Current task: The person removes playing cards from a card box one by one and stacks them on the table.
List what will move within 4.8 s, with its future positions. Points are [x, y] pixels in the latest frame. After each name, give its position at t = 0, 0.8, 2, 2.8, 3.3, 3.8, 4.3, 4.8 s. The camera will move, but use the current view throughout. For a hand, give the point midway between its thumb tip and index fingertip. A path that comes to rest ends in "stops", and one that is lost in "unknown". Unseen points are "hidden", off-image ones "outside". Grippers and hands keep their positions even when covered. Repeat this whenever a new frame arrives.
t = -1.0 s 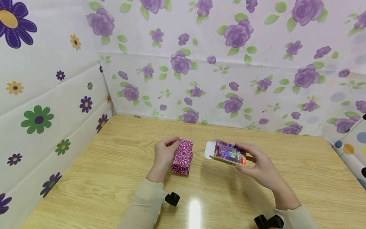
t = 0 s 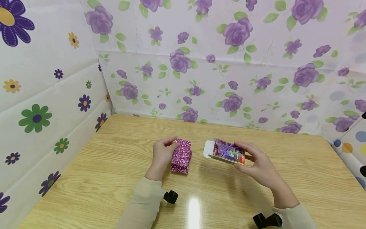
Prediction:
pink patterned playing card: [181, 153] [180, 155] [177, 159] [180, 163] [181, 164] [181, 168] stops
left hand: [176, 140] [175, 142] [173, 146] [174, 148] [175, 147] [176, 143] [180, 141] [183, 140]

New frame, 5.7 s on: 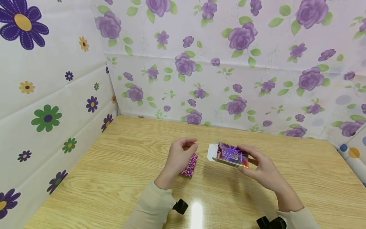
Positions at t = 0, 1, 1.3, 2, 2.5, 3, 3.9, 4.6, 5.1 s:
left hand: [195, 142] [205, 146] [206, 148] [208, 150] [210, 152] stops

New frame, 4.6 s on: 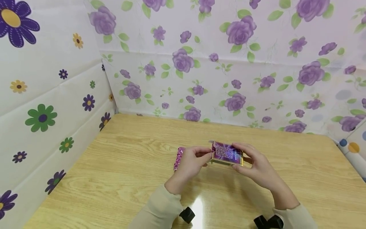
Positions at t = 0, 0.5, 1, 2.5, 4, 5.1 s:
pink patterned playing card: [213, 149] [213, 149] [212, 149] [211, 148] [209, 145] [204, 144]
left hand: [210, 152] [208, 151] [207, 150] [203, 146] [197, 143] [189, 140]

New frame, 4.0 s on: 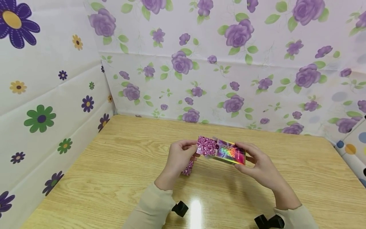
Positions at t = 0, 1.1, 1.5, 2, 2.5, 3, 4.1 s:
pink patterned playing card: [208, 146] [203, 145] [201, 145] [199, 146] [195, 147] [191, 149] [185, 155]
left hand: [195, 144] [188, 141] [186, 139] [185, 138] [182, 137] stops

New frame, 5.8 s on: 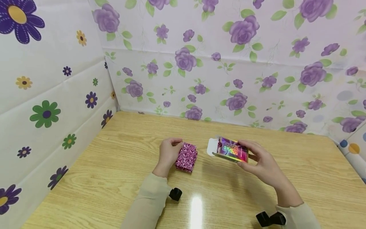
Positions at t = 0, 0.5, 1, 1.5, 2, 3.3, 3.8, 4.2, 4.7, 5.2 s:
left hand: [181, 141] [181, 143] [180, 145] [178, 144] [178, 145] [180, 147] [181, 142] [187, 138] [193, 138] [198, 140]

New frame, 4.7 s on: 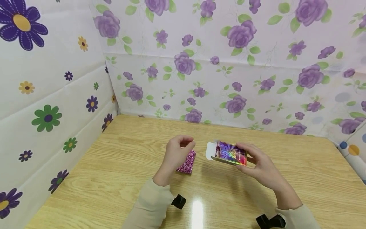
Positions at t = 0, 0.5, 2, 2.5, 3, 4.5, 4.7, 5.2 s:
left hand: [192, 140] [198, 142] [205, 148] [207, 150] stops

